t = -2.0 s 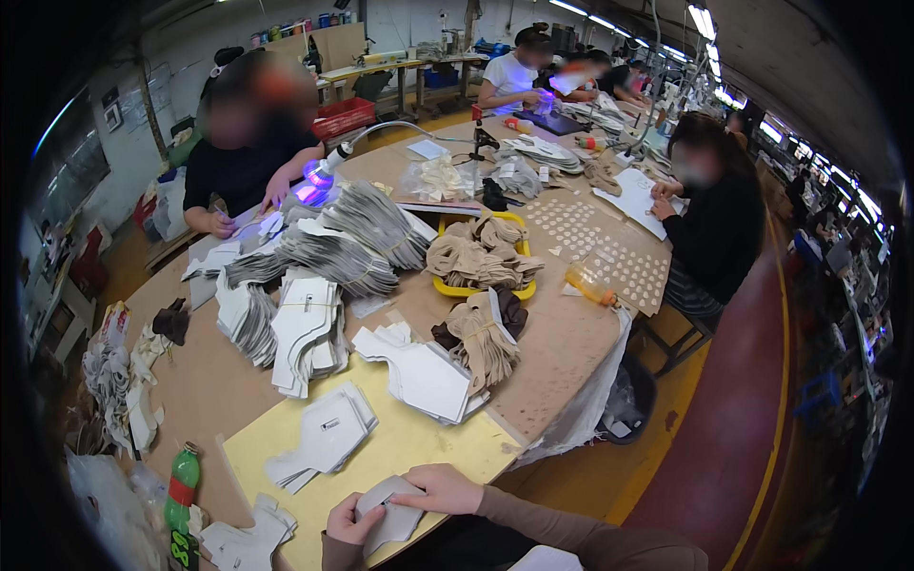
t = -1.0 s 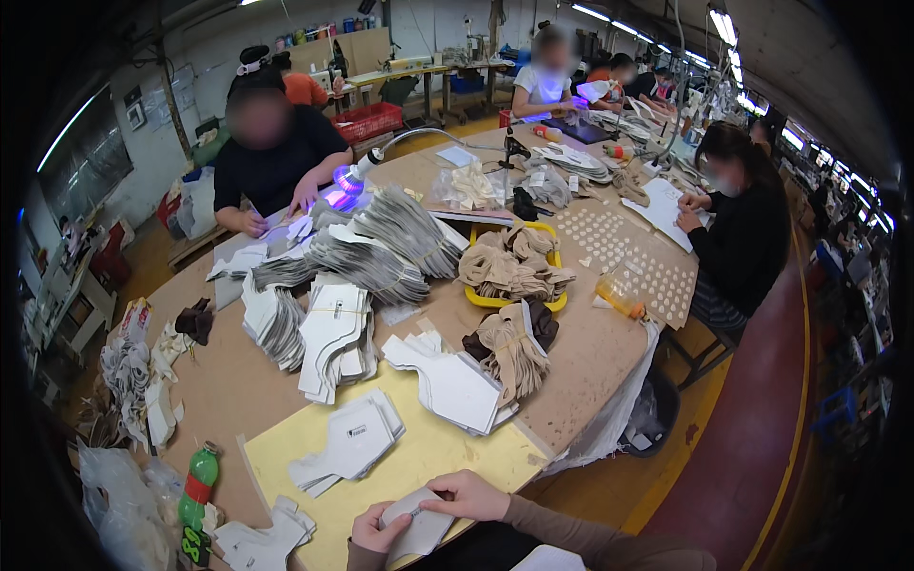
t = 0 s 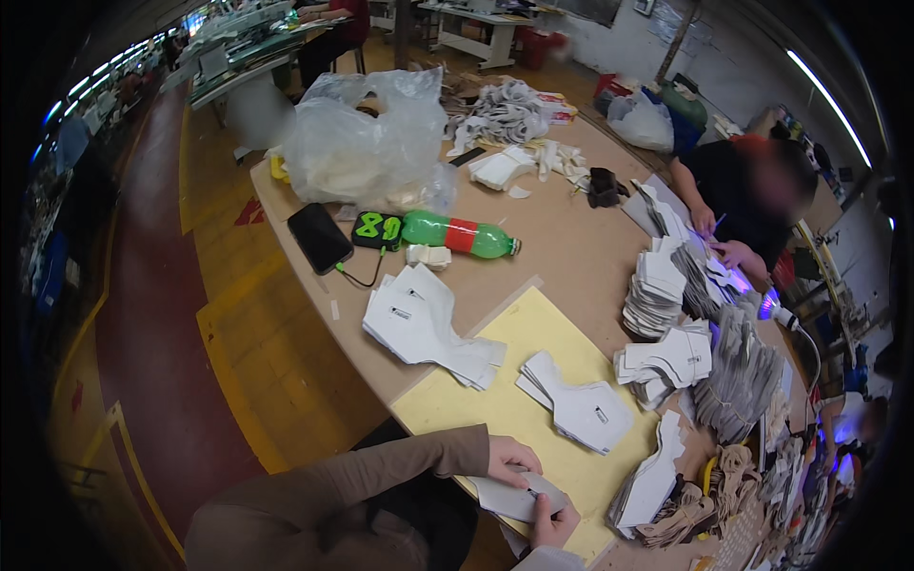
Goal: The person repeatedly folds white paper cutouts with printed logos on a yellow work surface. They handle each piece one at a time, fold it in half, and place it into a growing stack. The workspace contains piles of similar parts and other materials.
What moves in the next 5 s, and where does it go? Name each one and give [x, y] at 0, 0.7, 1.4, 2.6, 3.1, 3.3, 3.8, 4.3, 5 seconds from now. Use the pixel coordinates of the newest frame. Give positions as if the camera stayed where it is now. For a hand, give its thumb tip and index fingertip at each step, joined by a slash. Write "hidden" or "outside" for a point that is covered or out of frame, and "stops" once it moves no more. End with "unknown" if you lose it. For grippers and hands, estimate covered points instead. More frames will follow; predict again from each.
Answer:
white logo cutout with thin backing: [517, 495] [517, 495] [534, 476] [528, 460] [536, 459] [539, 458] [532, 460] [522, 477] [527, 482]
left hand: [523, 489]/[531, 481] [521, 482]/[541, 454] [507, 440]/[515, 439] [520, 431]/[514, 429] [524, 455]/[525, 445] [523, 481]/[533, 467] [504, 477]/[511, 471] [509, 472]/[526, 466] [506, 485]/[532, 469]
right hand: [539, 495]/[539, 499] [548, 499]/[544, 501] [543, 518]/[547, 510] [506, 492]/[530, 475] [508, 492]/[525, 472] [534, 499]/[554, 480] [545, 487]/[554, 481] [535, 509]/[537, 496] [549, 512]/[553, 495]

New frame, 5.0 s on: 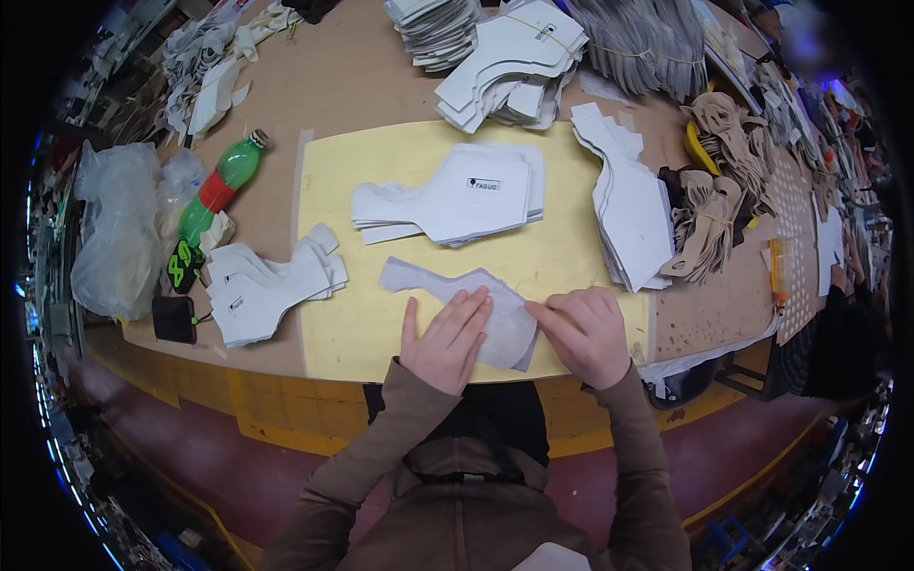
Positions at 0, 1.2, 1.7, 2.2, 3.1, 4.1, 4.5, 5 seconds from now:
white logo cutout with thin backing: [493, 317] [492, 331] [511, 329] [517, 327] [509, 326] [516, 333] [488, 346] [485, 322]
left hand: [479, 336]/[486, 299] [472, 313]/[479, 282] [500, 348]/[507, 319] [515, 357]/[507, 319] [512, 347]/[502, 297] [512, 372]/[508, 316] [460, 352]/[460, 287] [474, 340]/[460, 289]
right hand: [547, 327]/[531, 309] [533, 324]/[529, 307] [556, 318]/[558, 300] [553, 316]/[558, 299] [528, 342]/[518, 303] [569, 328]/[576, 285] [569, 343]/[588, 297] [524, 322]/[525, 279]

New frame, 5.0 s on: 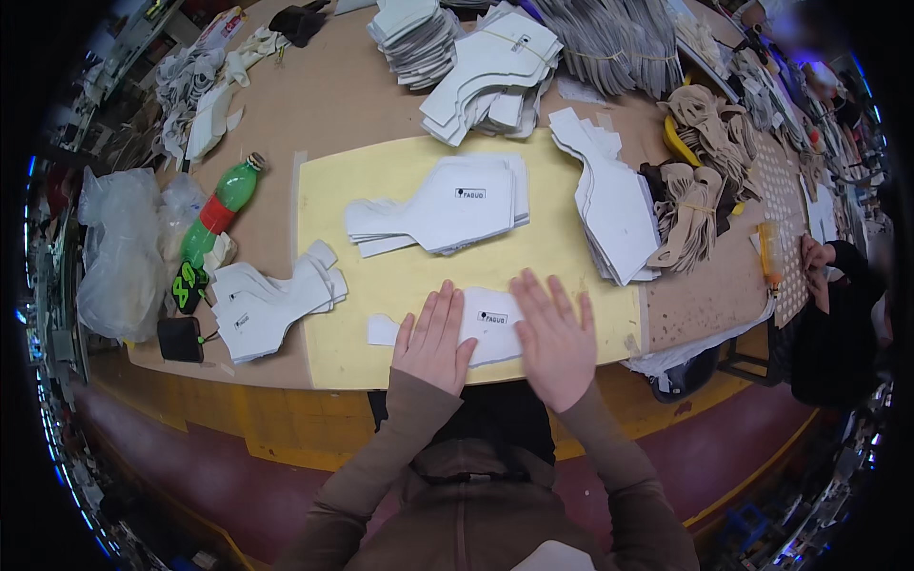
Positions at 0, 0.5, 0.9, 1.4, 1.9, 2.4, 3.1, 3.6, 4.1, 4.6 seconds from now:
white logo cutout with thin backing: [481, 325] [477, 327] [478, 330] [436, 189] [442, 187] [476, 195] [460, 197] stops
white logo cutout with thin backing: [261, 314] [261, 314] [261, 314] [261, 314] [261, 314] [261, 314] [258, 326] [447, 346] [473, 349] [497, 344]
left hand: [473, 344]/[456, 295] [467, 345]/[456, 301] [462, 326]/[455, 301] [354, 194]/[340, 166] [399, 190]/[387, 163] [434, 209]/[434, 187] [295, 346]/[284, 326] [443, 352]/[419, 308] [447, 340]/[443, 304] [441, 335]/[456, 319]
right hand: [519, 323]/[517, 281] [541, 318]/[550, 282] [536, 320]/[546, 285] [539, 318]/[559, 281] [539, 317]/[554, 282] [558, 308]/[566, 275] [555, 309]/[557, 283] [538, 321]/[529, 299] [557, 327]/[559, 298] [537, 336]/[541, 322]

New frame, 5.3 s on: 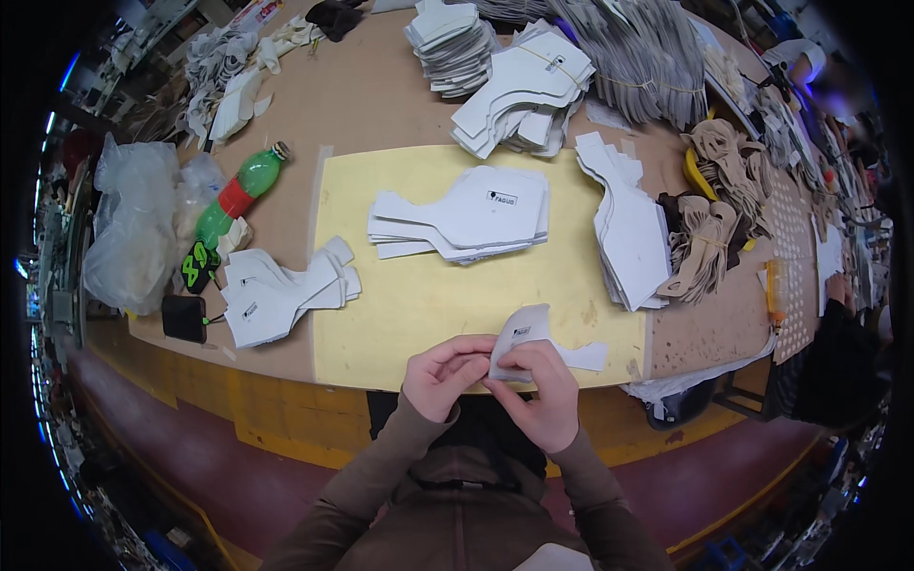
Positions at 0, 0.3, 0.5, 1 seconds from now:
left hand: [479, 364]/[491, 341] [499, 379]/[506, 343] [496, 375]/[503, 351] [503, 380]/[509, 363]
right hand: [490, 381]/[503, 362] [514, 375]/[519, 366] [515, 379]/[518, 369] [522, 378]/[521, 370]

